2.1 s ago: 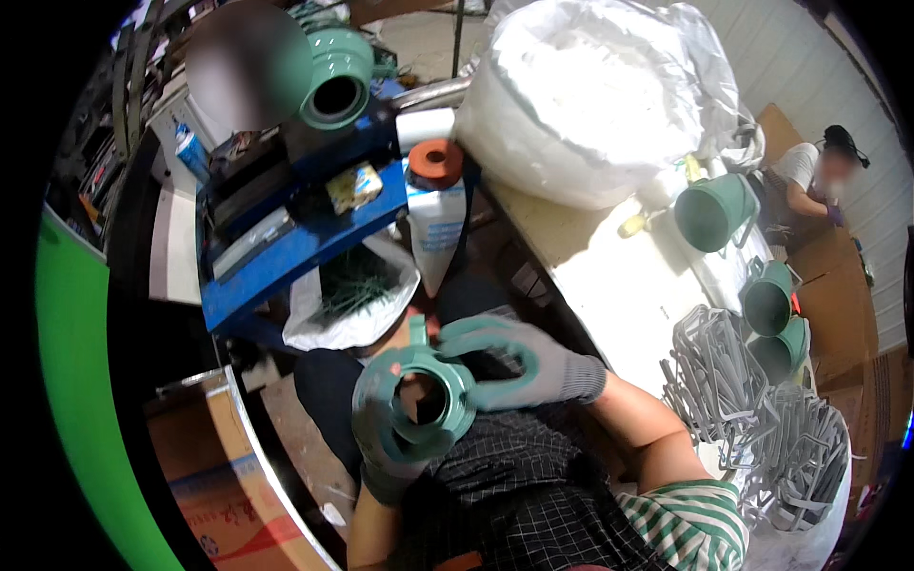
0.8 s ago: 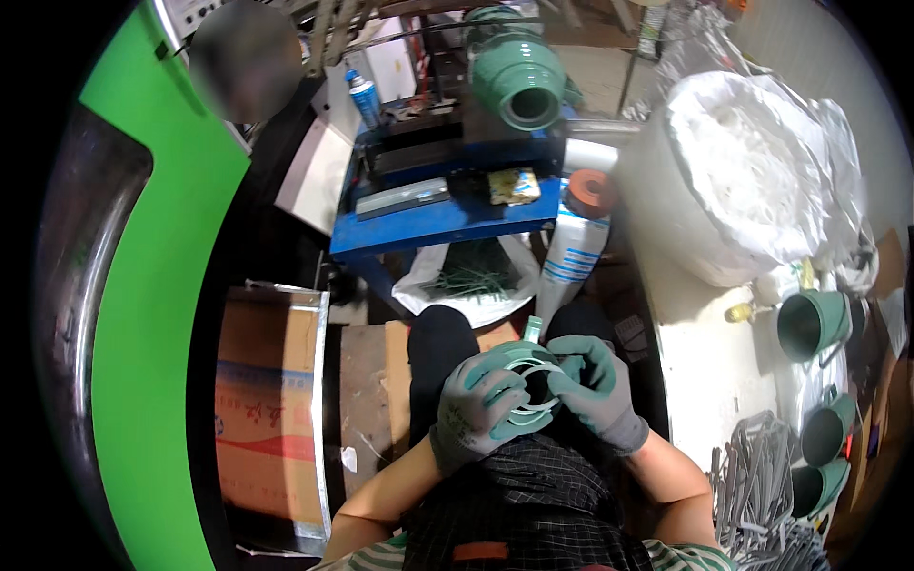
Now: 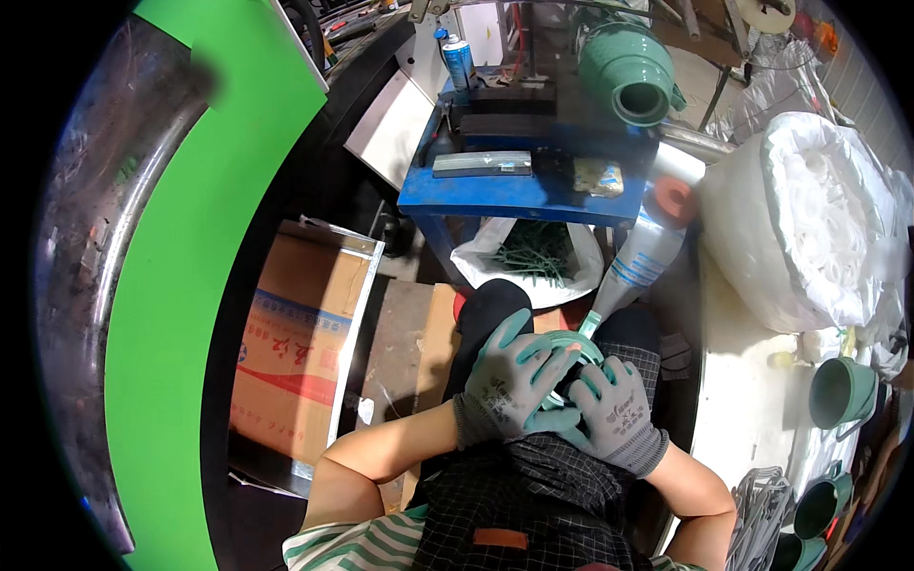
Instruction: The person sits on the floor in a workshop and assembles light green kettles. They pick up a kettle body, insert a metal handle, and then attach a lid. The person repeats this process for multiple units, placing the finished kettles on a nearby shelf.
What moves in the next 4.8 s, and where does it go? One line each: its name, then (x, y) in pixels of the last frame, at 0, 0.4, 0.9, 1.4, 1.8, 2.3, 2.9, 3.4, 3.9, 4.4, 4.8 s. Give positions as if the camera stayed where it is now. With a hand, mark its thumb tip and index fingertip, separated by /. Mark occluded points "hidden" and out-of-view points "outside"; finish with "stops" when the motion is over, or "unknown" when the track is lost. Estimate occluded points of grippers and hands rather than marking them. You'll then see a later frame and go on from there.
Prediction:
light green kettle body: (563, 371) (565, 373) (572, 370) (564, 377) (564, 377) (564, 377) (564, 377) (578, 375) (570, 379) (590, 380) (689, 344)
small blue and white sticker: hidden hidden hidden hidden hidden hidden (578, 325) (550, 327) (524, 317) hidden hidden
left hand: (570, 406)/(566, 360) (557, 354)/(555, 333) (550, 357)/(556, 351) (590, 284)/(587, 255) (611, 280)/(612, 270) (626, 274)/(623, 268) (567, 333)/(563, 326) (524, 334)/(526, 322) (505, 326)/(508, 319) (548, 308)/(531, 282) (646, 163)/(633, 123)
right hand: (564, 421)/(574, 390) (564, 408)/(567, 386) (561, 412)/(569, 379) (634, 283)/(633, 272) (651, 293)/(648, 283) (663, 292)/(658, 282) (672, 387)/(649, 390) (600, 505)/(652, 426) (574, 503)/(648, 429) (640, 493)/(664, 427) (700, 467)/(722, 419)

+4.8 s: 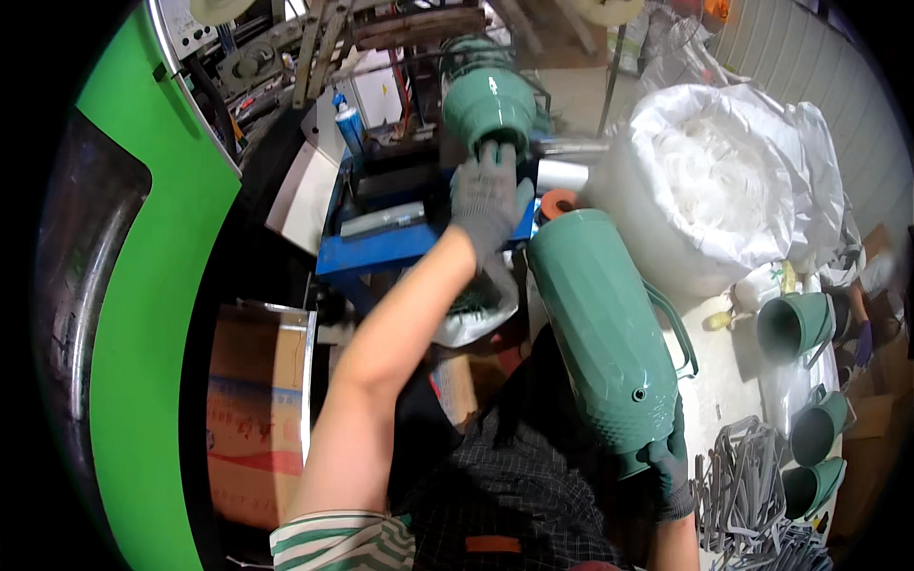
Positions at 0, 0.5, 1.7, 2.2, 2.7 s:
light green kettle body: (607, 335) (556, 189) (477, 117) stops
light green kettle body: (487, 103) (388, 350) (499, 418) (511, 420) (493, 410)
left hand: (526, 184)/(508, 152) (386, 403)/(364, 406) (465, 454)/(454, 445) (474, 466)/(481, 435) (504, 387)/(498, 334)
right hand: (651, 443)/(668, 395) (625, 278)/(639, 236) (711, 413)/(715, 419) (744, 420)/(752, 416) (649, 375)/(622, 351)

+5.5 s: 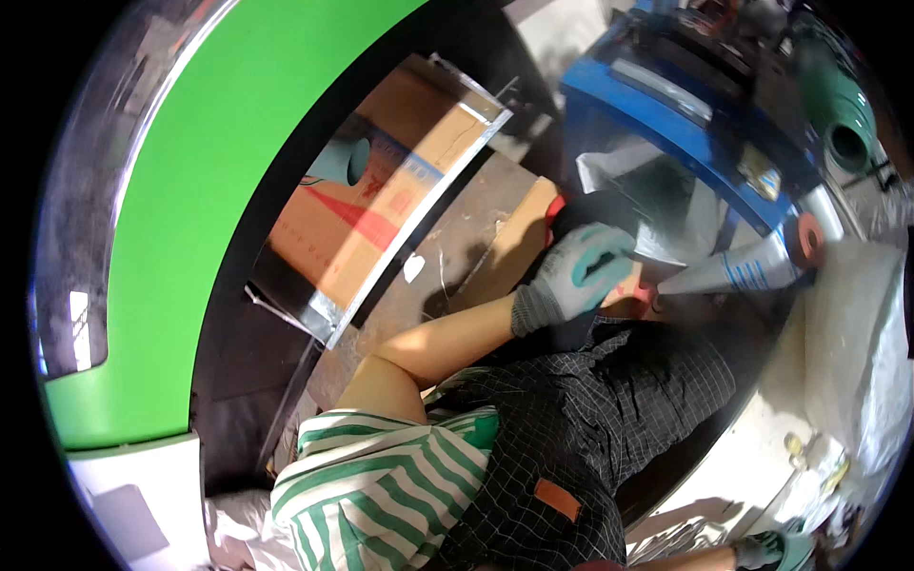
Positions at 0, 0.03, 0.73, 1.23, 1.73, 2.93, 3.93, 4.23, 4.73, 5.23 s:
light green kettle body: (340, 161) (340, 161) (353, 257) (339, 240) (354, 253) (716, 344) (725, 285) (753, 274) (707, 357) (707, 365)
left hand: (618, 268)/(624, 243) (601, 258)/(602, 232) (346, 249)/(366, 246) (360, 247)/(345, 271) (338, 266)/(330, 267) (661, 381)/(698, 353) (680, 325)/(704, 274) (694, 332)/(720, 261) (677, 389)/(717, 339) (683, 388)/(725, 343)
right hand: (791, 514)/(794, 506) (787, 510)/(789, 500) (741, 416)/(759, 410) (733, 372)/(766, 360) (708, 395)/(734, 382) (638, 378)/(721, 333) (670, 293)/(719, 266) (677, 300)/(742, 266) (888, 385)/(890, 381) unknown

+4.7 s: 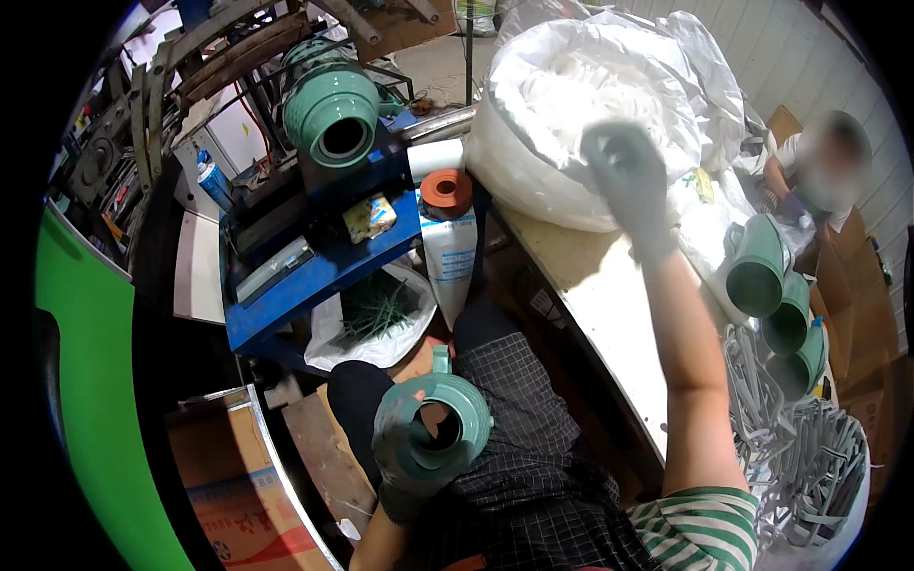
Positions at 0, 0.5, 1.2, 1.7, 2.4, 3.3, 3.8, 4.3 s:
light green kettle body: (434, 421) (441, 423) (435, 412) (436, 410) (437, 407) (437, 407) (437, 407) (447, 407)
small blue and white sticker: hidden hidden hidden hidden hidden (454, 296) (396, 344) (410, 389)
strip of sticker labels: (450, 257) (450, 257) (450, 257) (450, 257) (460, 254) (457, 259) (440, 274) (440, 274)
left hand: (477, 432)/(436, 393) (476, 429)/(434, 396) (452, 439)/(420, 414) (408, 416)/(400, 389) (402, 360)/(390, 336) (441, 299)/(433, 287) (401, 358)/(396, 348) (409, 410)/(411, 403)
right hand: (597, 151)/(597, 143) (562, 112)/(569, 102) (462, 449)/(442, 416) (460, 434)/(446, 420) (468, 265)/(464, 259) (490, 273)/(484, 267) (541, 314)/(531, 310) (561, 481)/(559, 399)

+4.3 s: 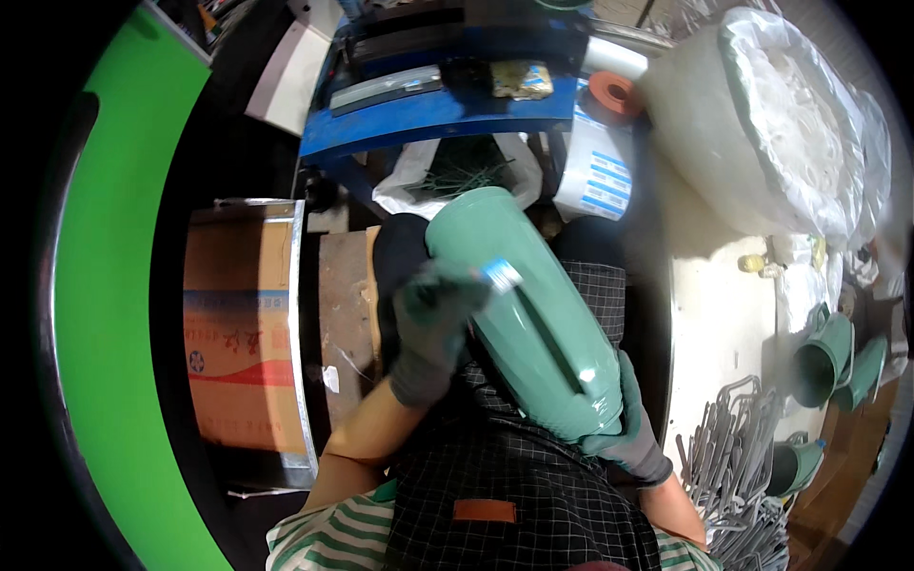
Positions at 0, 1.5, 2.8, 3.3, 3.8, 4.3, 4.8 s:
light green kettle body: hidden outside (324, 241) (464, 328) (490, 330) (495, 322) (511, 317)
light green kettle body: (528, 314) (691, 273) (673, 182) (645, 10) outside outside outside
white plastic ring: hidden hidden (221, 426) (416, 317) (463, 328) (485, 290) (543, 274)
left hand: (488, 299)/(492, 292) (574, 60)/(544, 17) (456, 327)/(409, 287) (480, 358)/(445, 331) (485, 373)/(478, 331) (506, 361)/(499, 293) (530, 350)/(521, 281)
right hand: (587, 445)/(620, 358) (689, 435)/(703, 350) (680, 335)/(717, 253) (715, 129)/(720, 86) outside (538, 264)/(516, 214) (550, 321)/(561, 295)

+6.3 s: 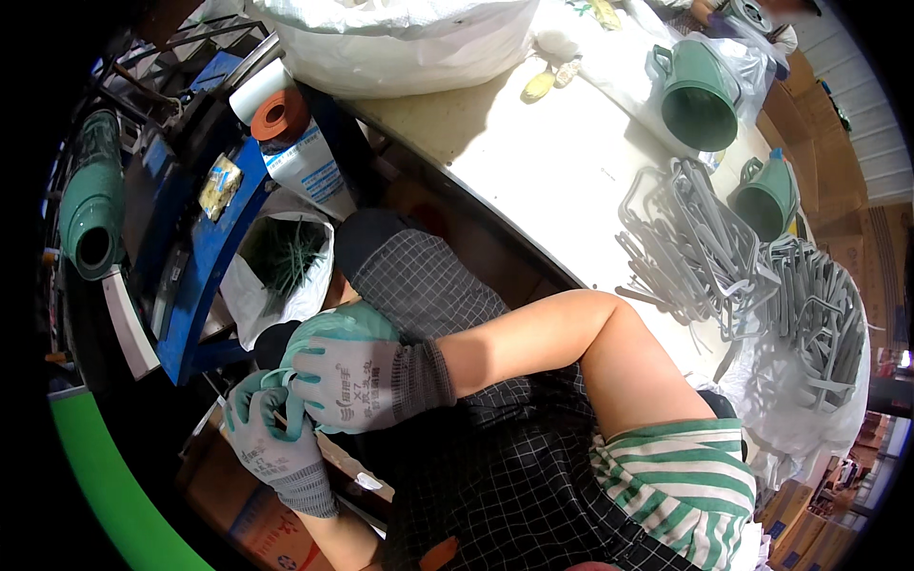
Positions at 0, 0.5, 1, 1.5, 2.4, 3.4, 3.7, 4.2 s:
light green kettle body: (331, 357) (356, 389) (354, 400) (360, 413) (381, 439) (351, 444) (338, 444) (720, 62)
white plastic ring: hidden (347, 420) (363, 441) (373, 434) (428, 429) hidden hidden hidden
grey U-shaped kettle handle: hidden hidden hidden (389, 280) (282, 305) (289, 436) (357, 392) hidden
left hand: (291, 394)/(280, 388) (372, 410)/(307, 381) (287, 429)/(291, 385) (315, 351)/(271, 312) (298, 408)/(300, 370) (432, 527)/(419, 511) (326, 467)/(308, 445) (262, 398)/(249, 380)
right hand: (329, 419)/(312, 402) (624, 202)/(631, 189) (658, 177)/(655, 164) (487, 204)/(461, 189) (388, 416)/(366, 392) (340, 414)/(322, 398) (379, 295)/(377, 253) (603, 177)/(610, 144)

